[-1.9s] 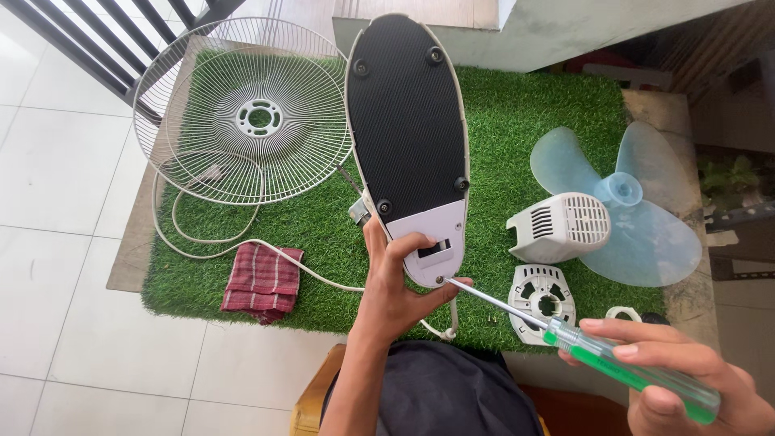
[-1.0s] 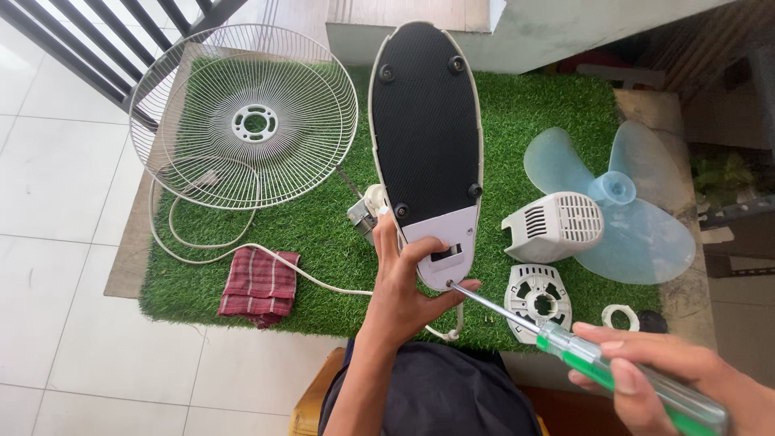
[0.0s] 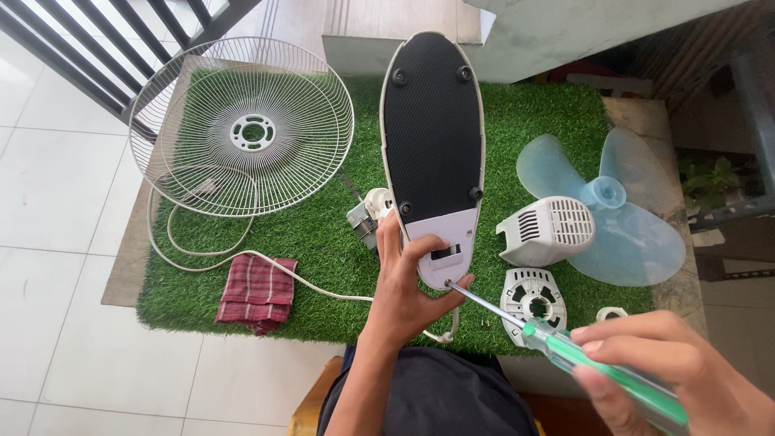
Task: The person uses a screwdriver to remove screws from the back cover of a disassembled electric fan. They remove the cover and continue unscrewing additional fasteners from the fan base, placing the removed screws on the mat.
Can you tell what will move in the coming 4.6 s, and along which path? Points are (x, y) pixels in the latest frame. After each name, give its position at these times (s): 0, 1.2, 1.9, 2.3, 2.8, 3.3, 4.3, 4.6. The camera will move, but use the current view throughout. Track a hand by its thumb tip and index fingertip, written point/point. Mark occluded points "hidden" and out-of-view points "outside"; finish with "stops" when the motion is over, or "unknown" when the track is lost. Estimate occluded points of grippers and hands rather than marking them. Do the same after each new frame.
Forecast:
oval fan body with black base plate: (434, 159) (418, 157) (415, 156) (413, 156) (417, 158) (432, 162) (424, 158) (422, 158)
green-handled screwdriver: (559, 346) (563, 346) (579, 314) (573, 339) (574, 311) (567, 354) (574, 337) (576, 335)
left hand: (471, 284)/(443, 240) (466, 278)/(434, 237) (465, 276)/(432, 236) (465, 273)/(432, 235) (466, 275)/(435, 235) (475, 282)/(445, 240) (442, 289)/(438, 243) (444, 289)/(438, 243)
right hand: (579, 370)/(599, 339) (580, 371)/(611, 338) (607, 333)/(653, 296) (592, 360)/(634, 324) (614, 341)/(654, 312) (591, 367)/(615, 337) (601, 367)/(633, 348) (601, 357)/(644, 329)

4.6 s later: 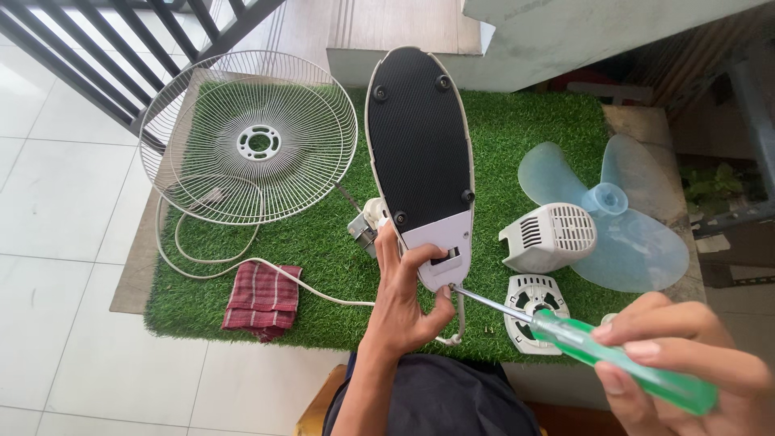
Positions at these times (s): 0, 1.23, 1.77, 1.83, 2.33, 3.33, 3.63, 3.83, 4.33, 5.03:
green-handled screwdriver: (574, 340) (579, 344) (581, 348) (578, 357) (587, 336) (595, 340) (600, 321) (606, 306) (597, 310) (597, 319)
small metal screw: (452, 286) (453, 285) (456, 285) (456, 286) (458, 286) (461, 282) stops
right hand: (599, 362)/(641, 334) (609, 366)/(668, 341) (611, 362)/(660, 330) (608, 367)/(660, 334) (614, 365)/(663, 336) (542, 324)/(527, 301) (538, 315)/(547, 302) (546, 300)/(546, 281) (518, 275)/(501, 270) (499, 288)/(485, 273)

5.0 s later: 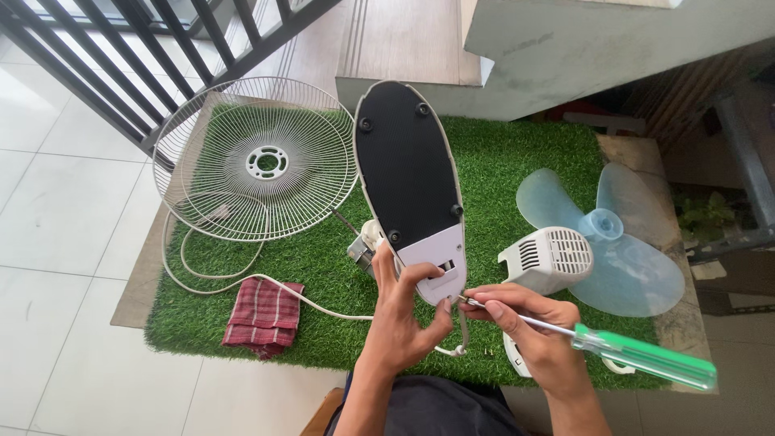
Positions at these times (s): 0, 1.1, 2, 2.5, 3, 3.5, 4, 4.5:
oval fan body with black base plate: (411, 191) (393, 179) (397, 181) (393, 181) (395, 179) (396, 178) (412, 189) (413, 194)
green-handled screwdriver: (585, 339) (527, 381) (548, 347) (497, 329) (490, 339) (489, 345) (555, 324) (503, 272)
small metal screw: (460, 298) (492, 343) (493, 353) stops
left hand: (446, 308)/(435, 271) (440, 305)/(431, 270) (442, 306)/(431, 270) (440, 307)/(429, 271) (440, 304)/(431, 269) (440, 305)/(431, 269) (447, 309)/(438, 270) (435, 318)/(412, 247)
right hand: (492, 307)/(479, 293) (492, 346)/(492, 337) (522, 337)/(507, 331) (491, 343)/(494, 339) (486, 354)/(490, 348) (489, 355)/(492, 344) (502, 327)/(497, 312) (447, 296)/(453, 236)

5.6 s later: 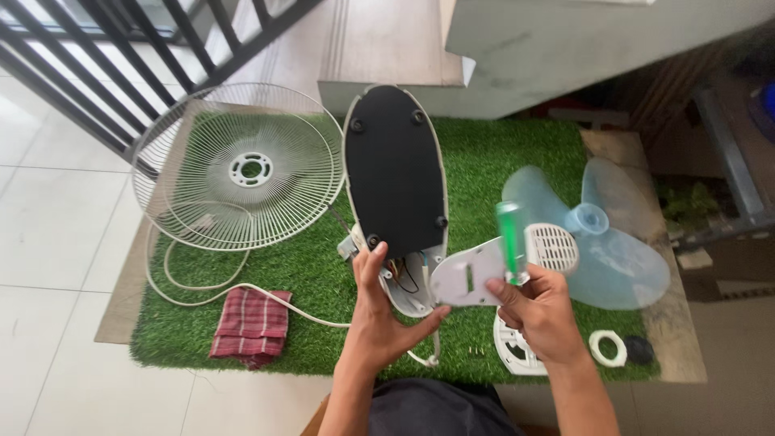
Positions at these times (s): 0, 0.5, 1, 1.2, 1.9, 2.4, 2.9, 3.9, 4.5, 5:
oval fan body with black base plate: (397, 197) (394, 192) (389, 191) (391, 191) (388, 189) (384, 189) (380, 189) (410, 238) (413, 256) (418, 264)
green-handled screwdriver: (513, 264) (498, 333) (494, 340) (490, 339) (499, 337) (482, 334) (534, 351) (556, 373) (542, 363) (563, 360)
small white cover plate with slot: (472, 275) (475, 324) stops
left hand: (443, 314)/(380, 242) (445, 312)/(381, 248) (443, 312)/(379, 251) (443, 312)/(381, 252) (441, 313)/(380, 253) (440, 312)/(377, 252) (440, 310)/(374, 251) (420, 284)/(363, 233) (430, 295)/(374, 239) (437, 305)/(377, 249)
right hand: (493, 285)/(489, 282) (481, 340)/(475, 346) (480, 342)/(473, 342) (480, 345)/(470, 341) (497, 351)/(490, 333) (484, 348)/(493, 320) (513, 352)/(509, 347) (583, 378)/(571, 358) (553, 365)/(550, 354) (553, 362)/(561, 350)

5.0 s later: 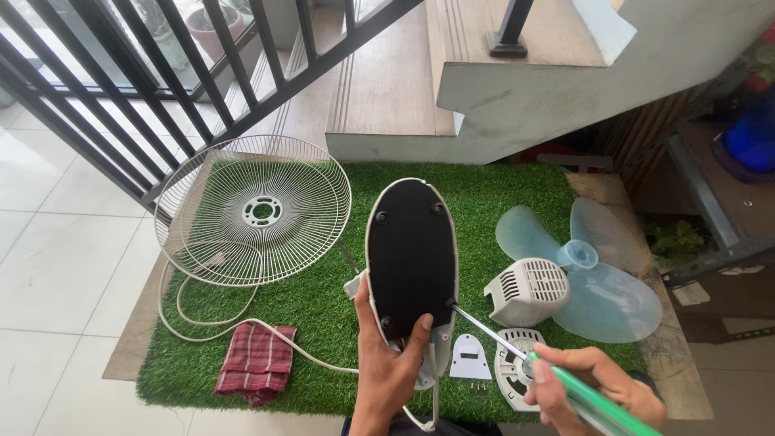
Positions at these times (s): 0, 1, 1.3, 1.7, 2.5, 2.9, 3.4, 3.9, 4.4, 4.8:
oval fan body with black base plate: (413, 281) (420, 288) (415, 284) (420, 287) (448, 300) (426, 294) (422, 284) (428, 288) (409, 278) (380, 274)
green-handled screwdriver: (547, 371) (519, 382) (537, 373) (555, 374) (581, 383) (567, 377) (550, 374) (556, 372) (537, 356) (502, 356)
left hand: (430, 317)/(377, 269) (433, 321)/(384, 273) (429, 321)/(380, 273) (433, 321)/(382, 276) (455, 334)/(397, 281) (447, 328)/(382, 274) (450, 319)/(381, 269) (454, 320)/(384, 268) (438, 311)/(357, 265) (419, 318)/(412, 286)
right hand: (539, 372)/(546, 362) (505, 401)/(517, 359) (557, 397)/(558, 365) (587, 420)/(581, 399) (603, 421)/(597, 386) (599, 413)/(592, 376) (592, 423)/(577, 377) (574, 409)/(568, 361) (566, 396)/(567, 379) (524, 394)/(525, 381)

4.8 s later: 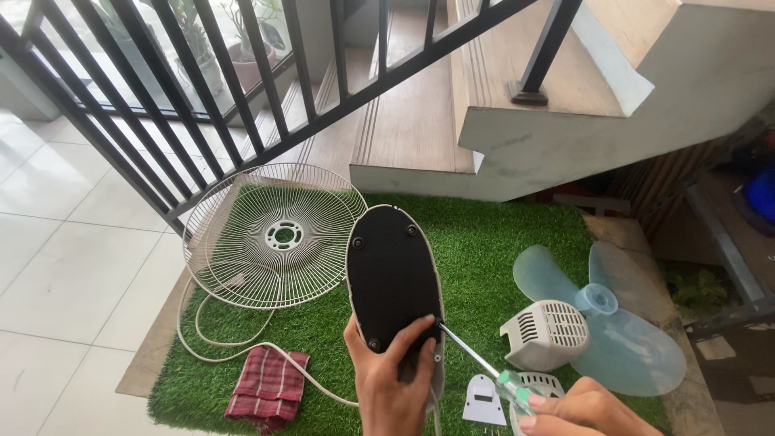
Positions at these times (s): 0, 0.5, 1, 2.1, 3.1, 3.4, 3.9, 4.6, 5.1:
oval fan body with black base plate: (396, 303) (408, 307) (414, 308) (429, 310) (427, 311) (430, 315) (435, 314) (428, 313) (426, 312)
green-handled screwdriver: (515, 391) (533, 383) (543, 388) (560, 408) (568, 408) (566, 418) (569, 418) (573, 411) (569, 416)
left hand: (432, 348)/(427, 316) (449, 347)/(435, 329) (453, 349)/(438, 325) (463, 361)/(453, 340) (465, 359)/(441, 306) (467, 363)/(444, 309) (471, 365)/(450, 314) (467, 360)/(444, 308) (465, 362)/(441, 308)
right hand: (537, 432)/(538, 418) (549, 420)/(546, 405) (570, 425)/(572, 399) outside/(598, 406) (613, 431)/(629, 405) outside outside (614, 428)/(640, 409) outside

